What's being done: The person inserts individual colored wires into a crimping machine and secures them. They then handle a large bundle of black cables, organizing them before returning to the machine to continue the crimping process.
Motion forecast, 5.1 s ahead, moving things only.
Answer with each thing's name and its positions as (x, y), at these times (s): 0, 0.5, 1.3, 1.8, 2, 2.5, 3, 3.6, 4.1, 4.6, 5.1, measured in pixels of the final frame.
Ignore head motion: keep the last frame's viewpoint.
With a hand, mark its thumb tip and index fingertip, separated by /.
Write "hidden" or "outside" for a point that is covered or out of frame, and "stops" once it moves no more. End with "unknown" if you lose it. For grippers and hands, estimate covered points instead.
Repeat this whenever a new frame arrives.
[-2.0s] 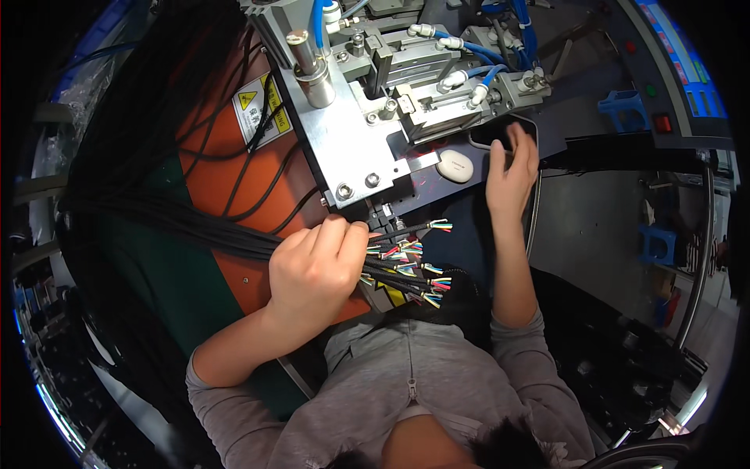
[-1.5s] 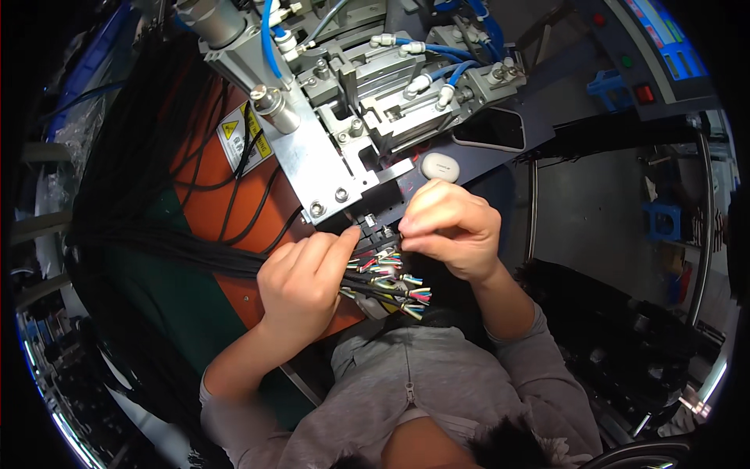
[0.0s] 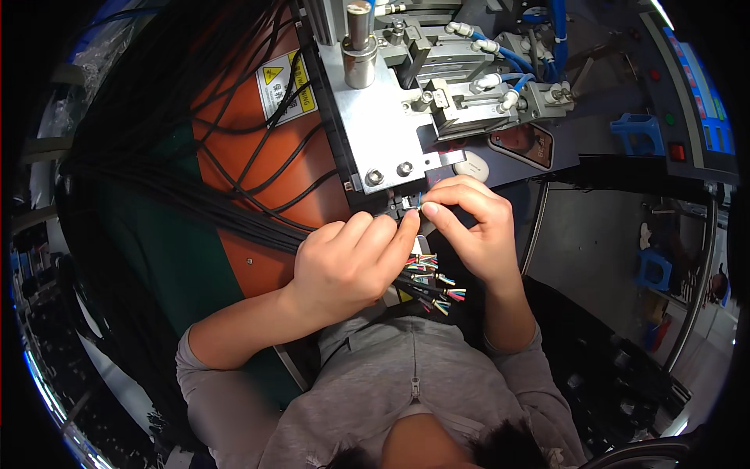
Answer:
left hand: (386, 245)/(410, 214) (373, 229)/(402, 204) (379, 237)/(394, 211) (390, 241)/(396, 214) (391, 240)/(392, 224) (386, 248)/(399, 218) (382, 237)/(406, 208) (379, 240)/(395, 212) (380, 228)/(400, 203) (365, 228)/(364, 221) (395, 234)/(391, 215)
right hand: (426, 209)/(429, 204) (418, 199)/(422, 200) (413, 237)/(414, 221) (405, 222)/(428, 203) (406, 228)/(415, 214) (421, 226)/(429, 219) (418, 198)/(422, 199) (416, 204)/(421, 203) (410, 200)/(414, 207) (409, 240)/(413, 220) (405, 220)/(412, 204)

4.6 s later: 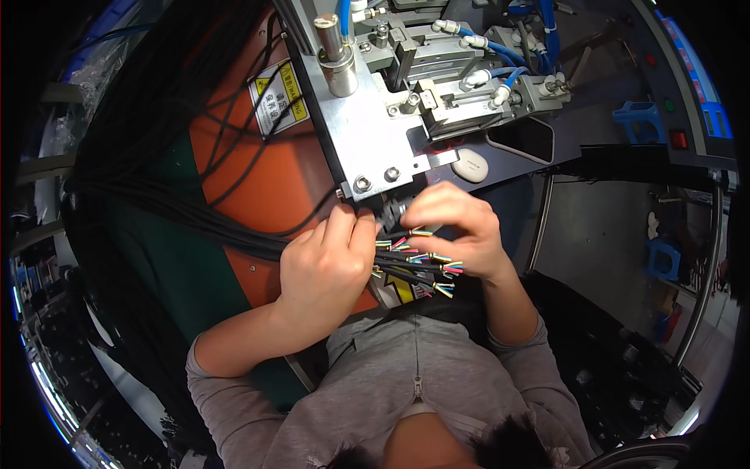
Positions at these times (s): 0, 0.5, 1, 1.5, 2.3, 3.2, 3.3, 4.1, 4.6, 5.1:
left hand: (364, 231)/(362, 224) (392, 236)/(386, 218) (381, 237)/(385, 220) (386, 246)/(406, 218) (379, 234)/(400, 209) (355, 242)/(362, 214) (373, 242)/(391, 212) (391, 236)/(385, 222) (393, 241)/(405, 214) (371, 234)/(400, 207)
right hand: (408, 241)/(410, 222) (401, 222)/(407, 206) (407, 215)/(421, 211) (421, 215)/(424, 213) (414, 203)/(418, 199) (390, 251)/(381, 232) (413, 239)/(415, 224) (404, 220)/(417, 213) (424, 212)/(425, 205) (414, 201)/(421, 204)

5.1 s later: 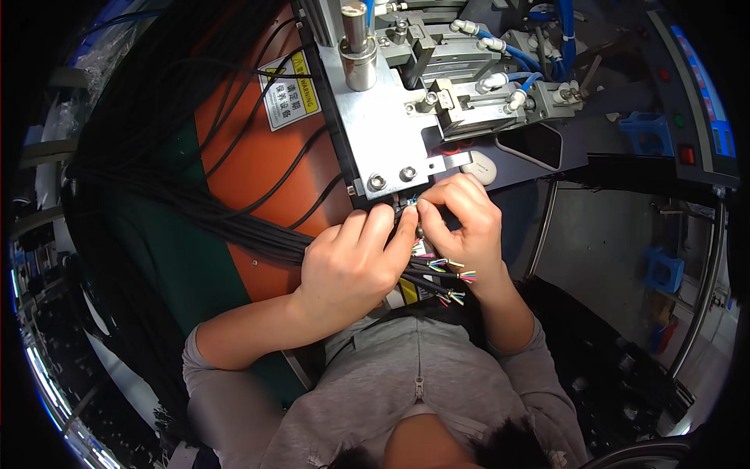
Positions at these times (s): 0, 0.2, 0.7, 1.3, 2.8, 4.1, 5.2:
bundle of black cables with colored wire ends: (265, 238) (262, 234) (262, 230) (251, 232) (257, 225) stops
left hand: (378, 233)/(409, 207) (382, 229)/(410, 206) (383, 234)/(406, 210) (368, 238)/(376, 222) (387, 241)/(401, 213) (383, 227)/(396, 206) (391, 247)/(405, 221)
right hand: (423, 201)/(430, 204) (423, 201)/(429, 201) (423, 202)/(425, 202) (419, 200)/(426, 198) (427, 223)/(446, 215) (418, 200)/(422, 202) (423, 251)/(443, 241)

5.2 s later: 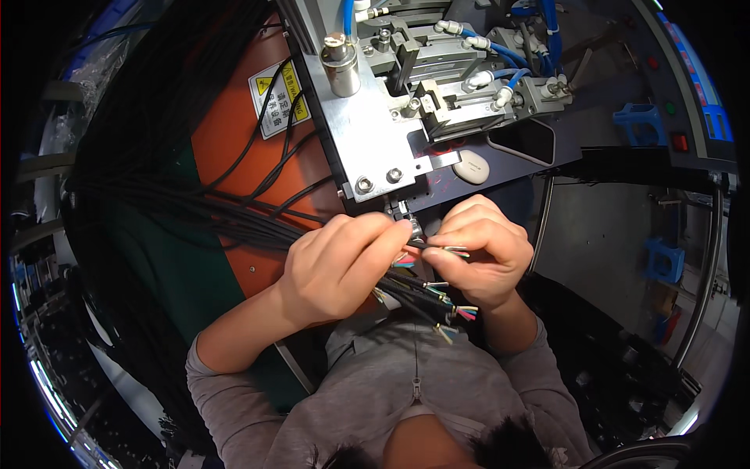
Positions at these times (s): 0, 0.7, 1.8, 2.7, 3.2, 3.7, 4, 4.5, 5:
bundle of black cables with colored wire ends: (253, 229) (252, 230) (264, 249) (250, 239) (247, 231) (245, 228) (246, 227) (249, 228) (253, 231)
left hand: (385, 249)/(397, 223) (385, 252)/(396, 225) (378, 249)/(405, 212) (353, 233)/(357, 215) (398, 250)/(402, 226) (387, 240)/(388, 220) (385, 246)/(386, 223) (387, 246)/(391, 227) (383, 239)/(392, 217)
right hand: (416, 252)/(435, 242) (411, 226)/(419, 214) (417, 202)/(422, 203) (410, 212)/(414, 200) (416, 248)/(429, 231) (400, 233)/(422, 205) (399, 235)/(396, 220) (404, 239)/(393, 221) (415, 221)/(430, 212)

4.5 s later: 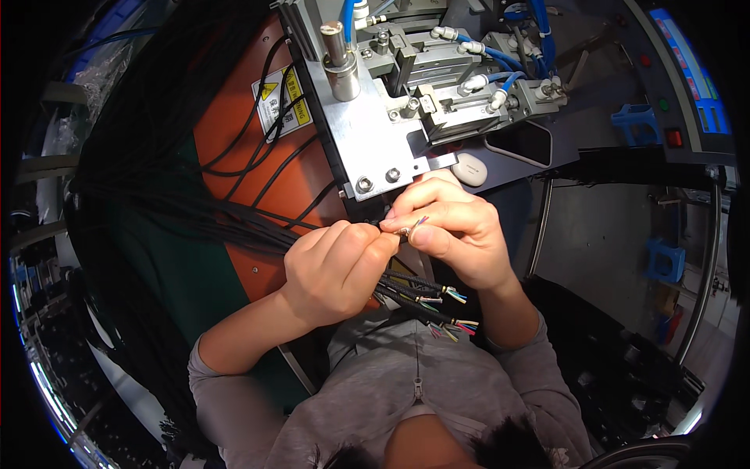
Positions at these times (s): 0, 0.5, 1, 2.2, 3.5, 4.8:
left hand: (386, 246)/(390, 227) (383, 239)/(391, 218) (384, 247)/(405, 219) (376, 240)/(385, 213) (382, 243)/(388, 228) (382, 230)/(389, 214)
right hand: (403, 239)/(392, 221) (413, 222)/(428, 212) (422, 208)/(424, 202) (438, 254)/(443, 236) (407, 218)/(422, 216) (413, 205)/(415, 207)

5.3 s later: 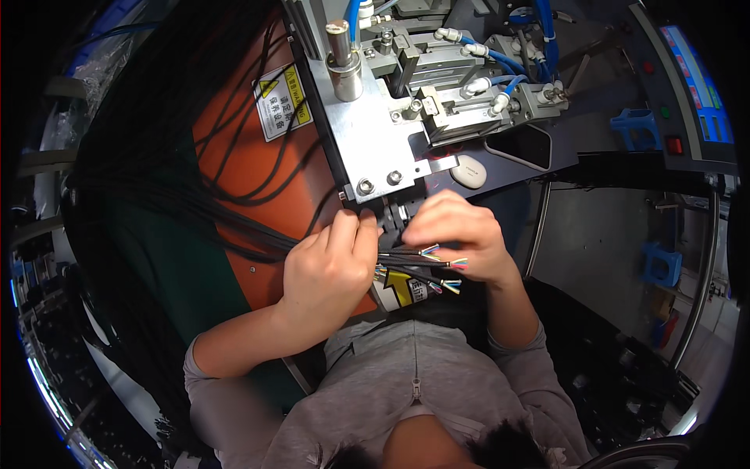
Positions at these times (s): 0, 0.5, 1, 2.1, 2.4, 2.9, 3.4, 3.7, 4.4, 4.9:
bundle of black cables with colored wire ends: (252, 237) (252, 228) (250, 227) (259, 235) (263, 236) (266, 243) (261, 236) (261, 236) (258, 237) (254, 239)
left hand: (365, 238)/(367, 218) (395, 246)/(396, 223) (393, 242)/(388, 228) (386, 247)/(406, 226) (387, 243)/(415, 226) (381, 233)/(403, 212) (382, 236)/(396, 213) (380, 236)/(394, 213) (373, 231)/(398, 212) (364, 234)/(363, 231)
right hand: (418, 255)/(411, 240) (414, 237)/(435, 212) (403, 240)/(408, 222) (419, 222)/(428, 218) (426, 220)/(427, 217) (416, 210)/(424, 211) (409, 202)/(413, 195) (414, 203)/(418, 199) (418, 205)/(420, 199) (408, 200)/(410, 202)

